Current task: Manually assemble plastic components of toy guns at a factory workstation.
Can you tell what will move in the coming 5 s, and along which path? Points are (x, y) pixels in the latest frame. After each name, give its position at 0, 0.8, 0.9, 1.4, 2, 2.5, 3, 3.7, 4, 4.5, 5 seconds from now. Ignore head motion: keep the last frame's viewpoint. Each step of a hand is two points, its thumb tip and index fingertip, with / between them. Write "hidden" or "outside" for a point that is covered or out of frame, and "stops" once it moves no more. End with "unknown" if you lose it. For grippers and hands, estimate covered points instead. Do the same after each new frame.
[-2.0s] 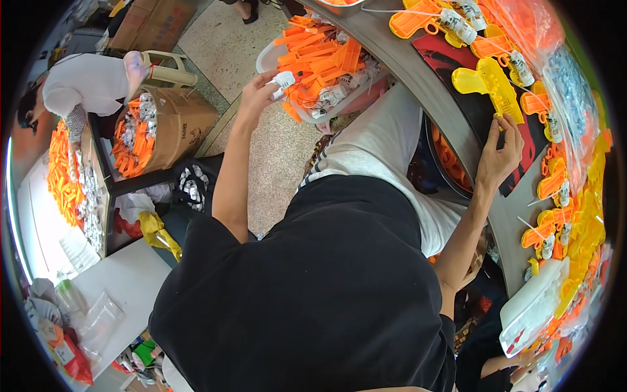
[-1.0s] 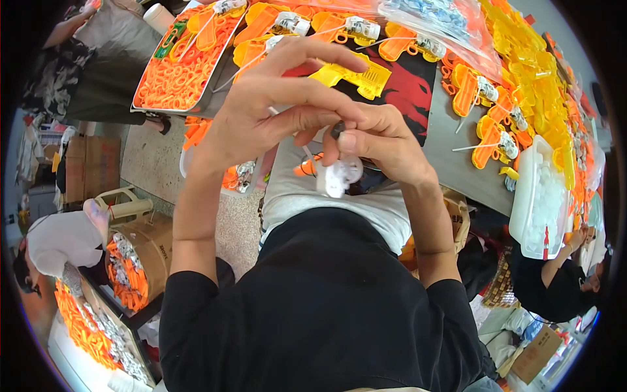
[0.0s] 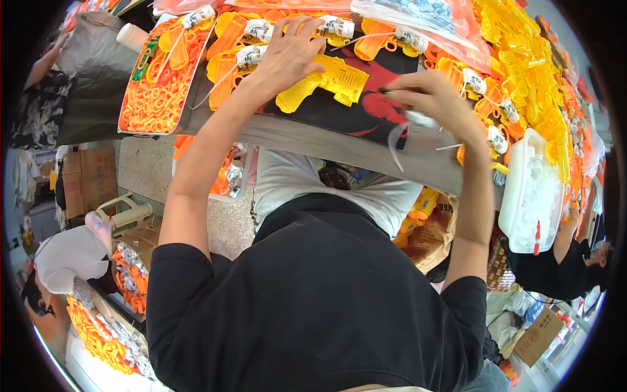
yellow toy gun shell half: (325, 78) (343, 73) (345, 72) (350, 70) (356, 70) (351, 77) (351, 75) (352, 69) (346, 68) (335, 67) (318, 66)
white motor mechanism with tube: (421, 118) (376, 107) (378, 106) (372, 104) (372, 105) (379, 108) (365, 95) (365, 95) (365, 95) (349, 83) (348, 81)
orange toy gun grip insert: (395, 124) (435, 133) (435, 133) (435, 133) (435, 133) (435, 133) (435, 133) (414, 33) (391, 42) (321, 79) (324, 81)
left hand: (321, 68)/(316, 50) (324, 69)/(334, 52) (326, 66)/(336, 50) (330, 66)/(341, 48) (336, 65)/(349, 49) (332, 72)/(345, 54) (339, 80)/(335, 74) (347, 80)/(341, 79) (345, 79)/(337, 72) (332, 95)/(313, 58) (331, 98)/(331, 86)
right hand: (395, 94)/(394, 93) (367, 87)/(369, 86) (368, 88)/(368, 87) (366, 87)/(368, 86) (370, 87)/(373, 85) (366, 86)/(369, 85) (386, 85)/(391, 75) (419, 41)/(427, 28) (394, 50)/(405, 34) (358, 68)/(355, 58) (350, 66)/(346, 62)

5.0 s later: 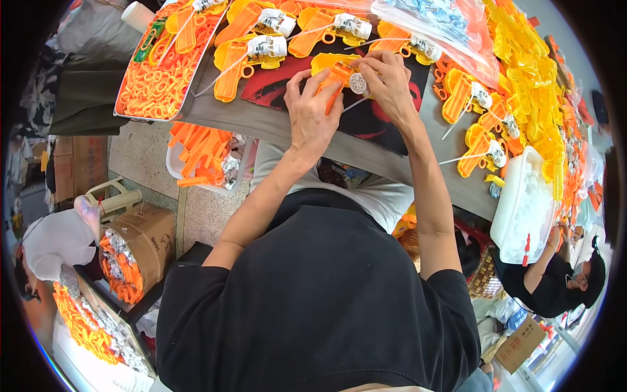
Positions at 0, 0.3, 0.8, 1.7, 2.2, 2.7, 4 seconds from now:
yellow toy gun shell half: (328, 65) (330, 65) (334, 63) (352, 77) (368, 90) (361, 89) (364, 77)
white motor mechanism with tube: (359, 83) (357, 88) (357, 88) (384, 89) (383, 77) (362, 72) (365, 54)
orange toy gun grip insert: (335, 80) (330, 82) (327, 79) (330, 75) (352, 77) (312, 102) (319, 89)
left hand: (338, 98)/(339, 85) (333, 99)/(336, 88) (333, 92)/(333, 80) (334, 91)/(334, 81) (356, 77)/(363, 55) (349, 77)/(360, 56) (350, 69)/(357, 45)
right hand: (361, 67)/(356, 62) (355, 68)/(352, 66) (351, 97)/(354, 72) (396, 93)/(378, 69) (390, 72)/(394, 79) (366, 104)/(368, 94) (359, 98)/(387, 57)

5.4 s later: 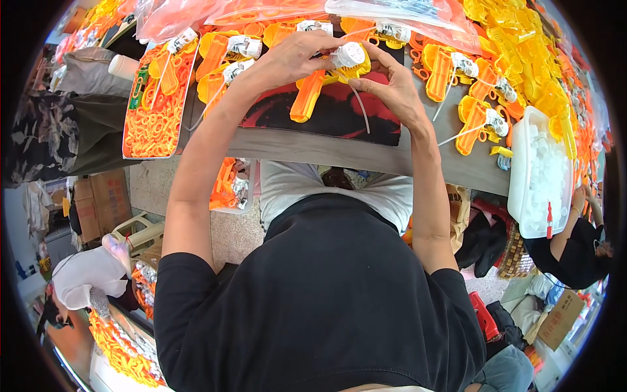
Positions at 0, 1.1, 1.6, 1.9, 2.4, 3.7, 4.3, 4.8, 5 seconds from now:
yellow toy gun shell half: (338, 73) (340, 85) (329, 83) (335, 85) (332, 81) (332, 85) (332, 83) (337, 88) (340, 90)
white motor mechanism with tube: (348, 56) (349, 70) (353, 74) (353, 74) (353, 74) (335, 73) (336, 73) (338, 74) (344, 73)
orange toy gun grip insert: (308, 95) (301, 110) (313, 97) (323, 101) (324, 100) (317, 72) stops
orange ring trigger: hidden hidden (413, 56) (378, 103) (335, 94) hidden (325, 89) (363, 84) (380, 82)
left hand: (333, 66)/(344, 44) (338, 81)/(346, 57) (310, 68)/(313, 54) (325, 81)/(331, 67) (325, 80)/(333, 64) (334, 83)/(330, 77) (337, 85)/(331, 78) (330, 84)/(340, 71) (330, 87)/(341, 72)
right hand: (351, 82)/(362, 44) (351, 95)/(366, 53) (413, 75)/(417, 71) (380, 111)/(382, 104) (333, 105)/(337, 91) (348, 88)/(345, 68) (347, 83)/(346, 68) (346, 87)/(348, 69) (347, 87)/(352, 64)

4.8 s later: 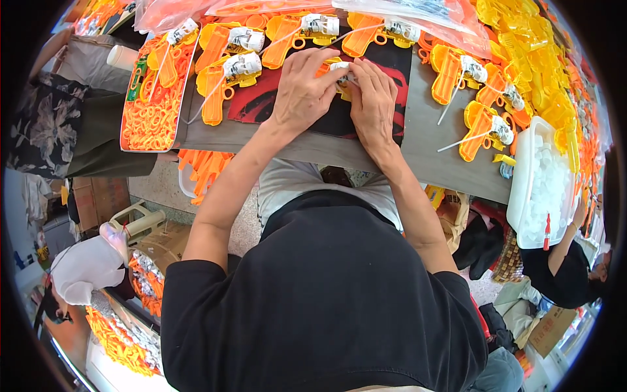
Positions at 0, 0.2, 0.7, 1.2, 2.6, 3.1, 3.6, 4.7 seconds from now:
yellow toy gun shell half: (341, 86) (344, 88) (339, 88) (337, 88) (403, 65) stops
white motor mechanism with tube: (342, 73) (349, 72) (348, 78) (352, 77) (442, 62) stops
orange toy gun grip insert: (322, 71) (321, 71) (318, 73) hidden (411, 81) stops
orange ring trigger: (367, 84) (383, 83) (425, 85) stops
left hand: (333, 82)/(344, 68) (334, 84)/(345, 70) (323, 81)/(341, 68) (327, 87)/(334, 72) (367, 92)/(376, 84) (357, 96)/(369, 86) (363, 98)/(376, 91) (354, 102)/(370, 92)
right hand: (350, 85)/(353, 67) (351, 85)/(358, 62) (331, 127)/(340, 123) (299, 136)/(302, 128) (544, 56)/(551, 63) outside unknown

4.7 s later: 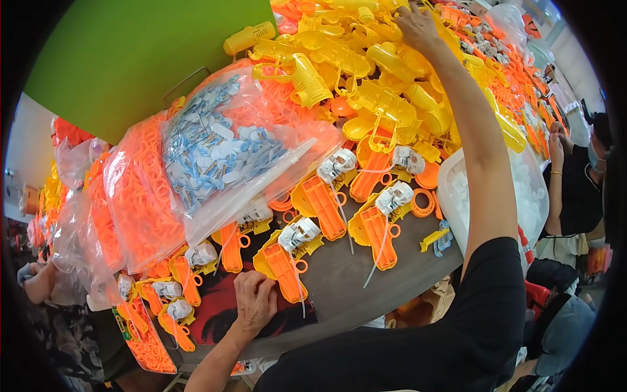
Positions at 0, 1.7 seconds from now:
left hand: (269, 289)/(272, 282) (226, 318)/(213, 307)
right hand: (399, 28)/(396, 22) (249, 322)/(234, 309)

